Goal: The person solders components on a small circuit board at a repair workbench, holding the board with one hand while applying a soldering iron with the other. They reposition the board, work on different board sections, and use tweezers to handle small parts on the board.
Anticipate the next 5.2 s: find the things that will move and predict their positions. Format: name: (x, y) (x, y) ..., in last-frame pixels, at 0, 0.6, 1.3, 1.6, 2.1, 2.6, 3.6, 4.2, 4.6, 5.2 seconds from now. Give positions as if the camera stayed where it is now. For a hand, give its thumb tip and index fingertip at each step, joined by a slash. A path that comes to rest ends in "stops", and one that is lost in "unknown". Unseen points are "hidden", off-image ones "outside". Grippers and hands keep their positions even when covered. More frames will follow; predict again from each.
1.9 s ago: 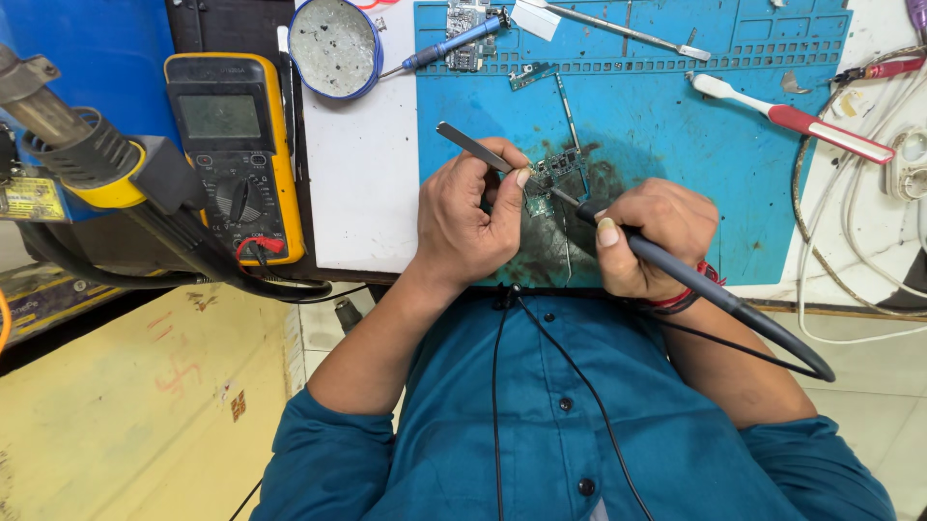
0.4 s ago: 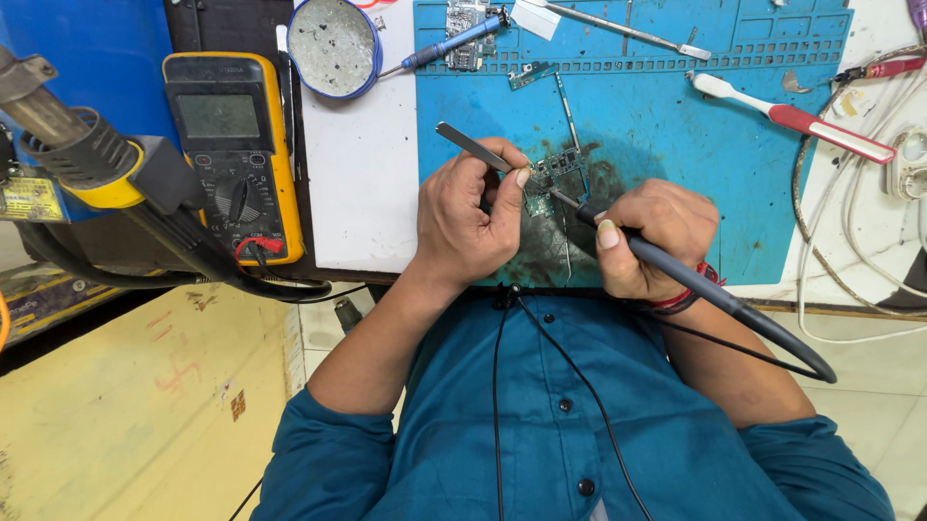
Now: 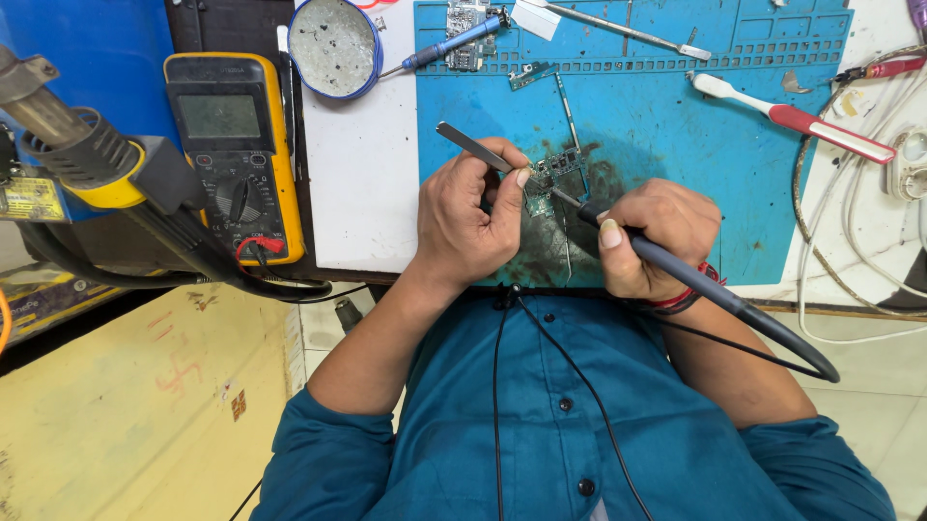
grey soldering iron: (658, 255) (633, 281) (637, 291) (641, 298) (647, 315) (646, 330) (662, 343) (638, 331) (645, 331) (660, 316)
metal tweezers: (481, 151) (464, 179) (467, 187) (469, 193) (478, 211) (481, 226) (495, 235) (471, 226) (478, 224) (486, 208)
left hand: (513, 168)/(509, 164) (504, 198)/(499, 194) (508, 207)/(504, 202) (509, 212)/(505, 211) (520, 224)/(516, 220) (525, 239)/(520, 236) (527, 253)/(523, 249) (516, 240)/(511, 237) (514, 241)/(510, 237) (524, 221)/(520, 217)
right hand: (595, 215)/(608, 217) (582, 244)/(594, 246) (585, 253)/(597, 255) (588, 260)/(602, 262) (597, 270)/(612, 272) (601, 287)/(615, 291) (608, 305)/(619, 306) (592, 286)/(606, 291) (592, 287)/(606, 291) (608, 273)/(622, 276)

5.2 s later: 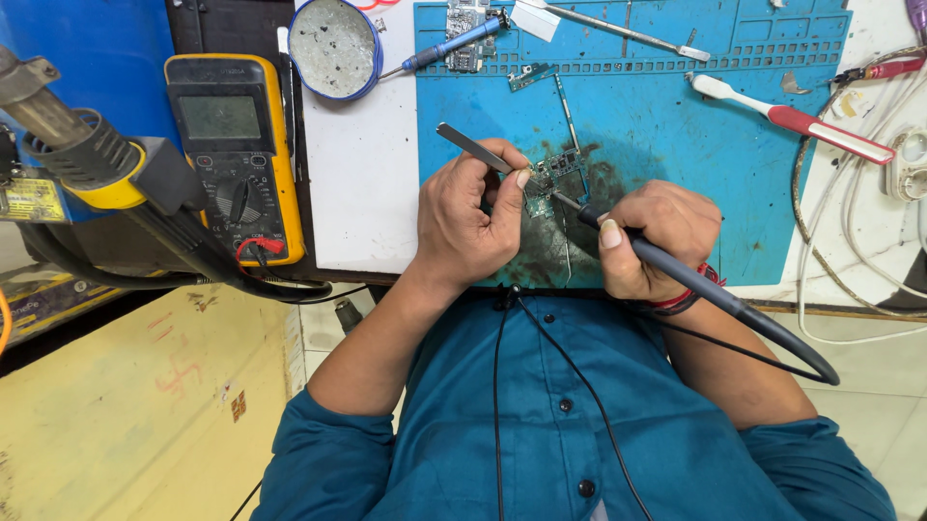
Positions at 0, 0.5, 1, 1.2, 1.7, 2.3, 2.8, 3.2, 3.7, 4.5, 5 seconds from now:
grey soldering iron: (658, 258) (676, 261) (711, 249) (708, 246) (724, 237) (730, 220) (749, 219) (754, 204) (792, 217) (802, 140) (835, 113)
metal tweezers: (481, 152) (499, 155) (528, 145) (526, 140) (537, 131) (537, 113) (555, 113) (559, 100) (591, 109) (583, 32) outside
left hand: (520, 166)/(515, 161) (540, 174)/(536, 169) (559, 161)/(555, 156) (570, 160)/(567, 154) (576, 153)/(572, 148) (575, 138)/(571, 132) (581, 138)/(577, 132) (602, 130)/(599, 124) (621, 139)/(618, 134) (629, 61)/(626, 53) (669, 9)/(666, 3)
right hand: (605, 215)/(619, 220) (624, 218)/(639, 223) (653, 208)/(667, 213) (650, 205)/(665, 210) (667, 197)/(680, 202) (667, 181)/(682, 186) (678, 178)/(693, 180) (695, 175)/(710, 178) (720, 182)/(736, 185) (742, 102)/(756, 109) (778, 61)/(793, 68)

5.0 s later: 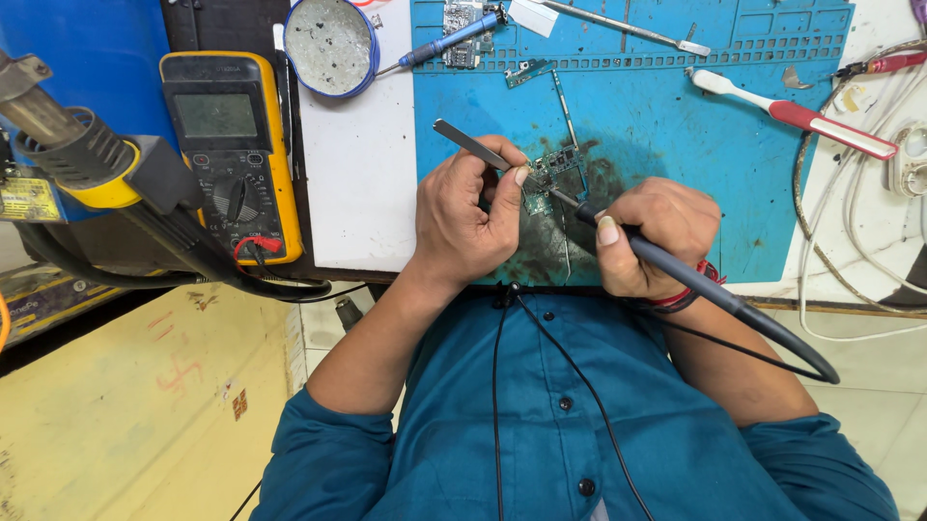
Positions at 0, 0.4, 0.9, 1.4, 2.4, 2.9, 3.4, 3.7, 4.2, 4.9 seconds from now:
grey soldering iron: (656, 255) (684, 241) (709, 260) (737, 156) (909, 132) (919, 100) outside outside (852, 308) (855, 143)
metal tweezers: (478, 149) (500, 134) (525, 150) (528, 42) (674, 13) outside outside outside (649, 175) (644, 11)
left hand: (527, 159)/(522, 156) (545, 156)/(541, 151) (572, 163)/(568, 158) (584, 36)/(580, 27) (725, 29)/(721, 20) (708, 19)/(707, 10) outside outside (722, 184)/(717, 179) (701, 39)/(696, 33)
right hand: (613, 208)/(627, 213) (632, 201)/(645, 205) (659, 214)/(672, 219) (681, 97)/(696, 104) (845, 73)/(861, 81) (838, 54)/(854, 62) outside outside (789, 260)/(812, 257) (796, 95)/(823, 94)

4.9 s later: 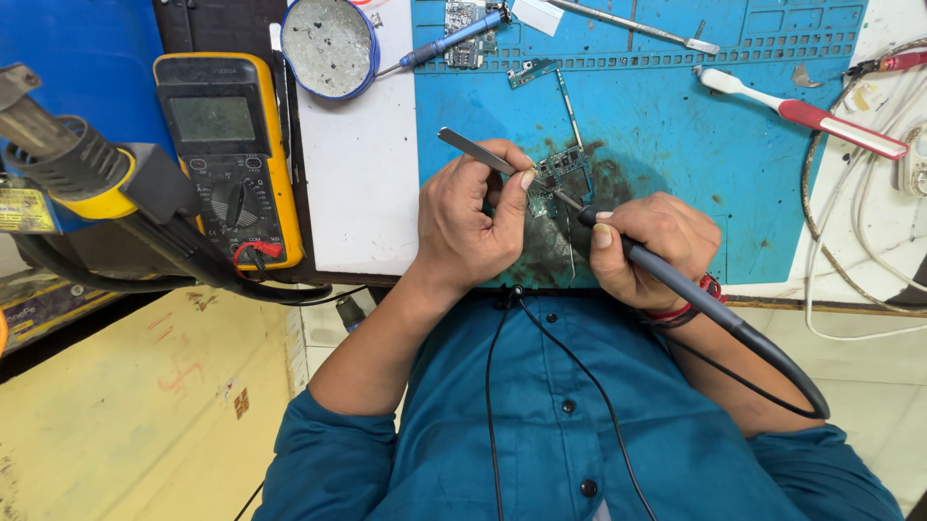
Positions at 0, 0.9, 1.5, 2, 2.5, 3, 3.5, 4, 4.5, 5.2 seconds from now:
grey soldering iron: (653, 265) (601, 338) (574, 391) (565, 414) (579, 398) (570, 392) (594, 373) (613, 383) (620, 388) (600, 365)
metal tweezers: (484, 153) (447, 229) (430, 290) (429, 311) (439, 294) (431, 289) (448, 267) (468, 276) (476, 282) (452, 258)
left hand: (533, 175)/(526, 173) (485, 241)/(477, 241) (469, 304)/(462, 304) (463, 317)/(456, 318) (470, 310)/(463, 309) (466, 301)/(459, 301) (489, 281)/(482, 281) (503, 287)/(497, 288) (510, 295)/(503, 296) (484, 270)/(480, 267)
right hand: (613, 220)/(631, 222) (546, 286)/(564, 291) (532, 345)/(546, 354) (522, 361)/(538, 369) (534, 350)/(547, 357) (528, 343)/(541, 352) (556, 325)/(570, 334) (570, 331)/(584, 340) (577, 339)/(591, 348) (552, 313)/(566, 322)

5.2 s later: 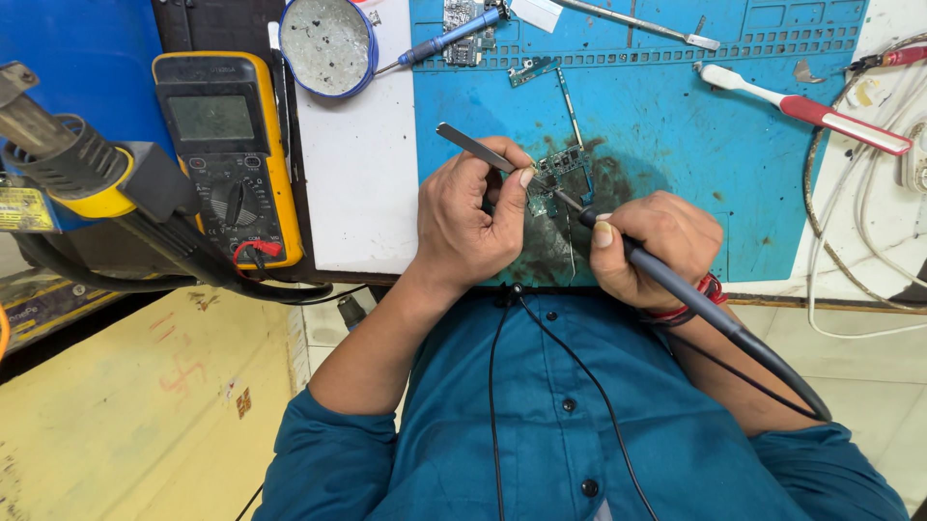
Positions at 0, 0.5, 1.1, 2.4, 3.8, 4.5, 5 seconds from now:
grey soldering iron: (653, 266) (630, 253) (607, 251) (607, 250) (581, 299) (559, 330) (547, 356)
metal tweezers: (482, 151) (461, 137) (437, 134) (424, 153) (412, 195) (401, 230) (391, 258)
left hand: (518, 165)/(514, 161) (506, 152)/(498, 150) (479, 154)/(470, 149) (467, 164)/(458, 159) (454, 213)/(448, 212) (442, 247)/(434, 247) (434, 274)/(426, 275)
right hand: (595, 213)/(612, 222) (579, 200)/(595, 209) (555, 200)/(571, 209) (543, 206)/(573, 188) (534, 259)/(551, 264) (516, 289)/(531, 295) (505, 315)/(518, 319)

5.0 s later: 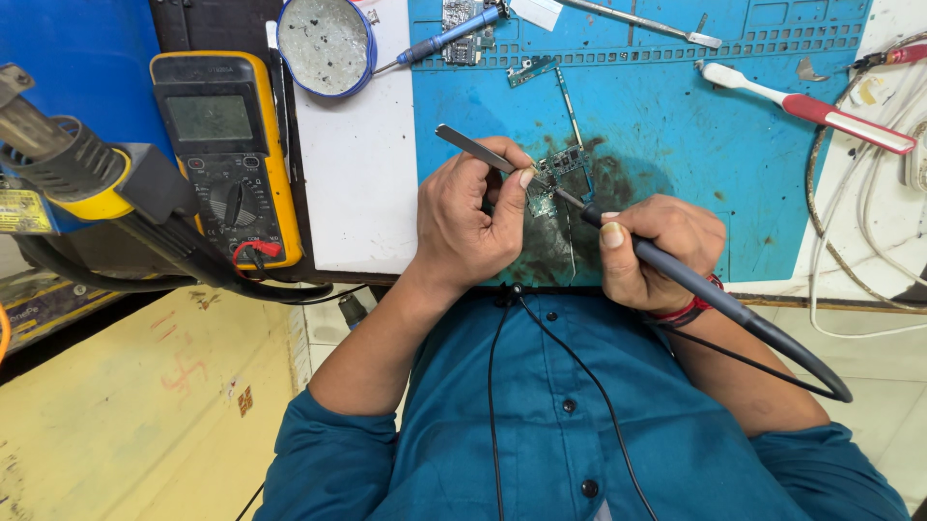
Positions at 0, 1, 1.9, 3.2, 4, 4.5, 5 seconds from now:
grey soldering iron: (660, 260) (641, 280) (649, 294) (666, 291) (675, 300) (674, 311) (673, 317)
metal tweezers: (482, 152) (471, 173) (479, 186) (494, 183) (504, 191) (504, 203) (504, 209)
left hand: (529, 172)/(522, 170) (514, 192)/(507, 191) (522, 203)/(515, 202) (537, 199)/(533, 198) (545, 209)/(539, 208) (545, 218)/(538, 215) (546, 227)/(539, 226)
right hand: (609, 218)/(624, 223) (592, 239)/(607, 244) (597, 250)/(612, 255) (614, 249)/(629, 251) (622, 255)/(638, 260) (621, 265)/(636, 271) (620, 273)/(635, 281)

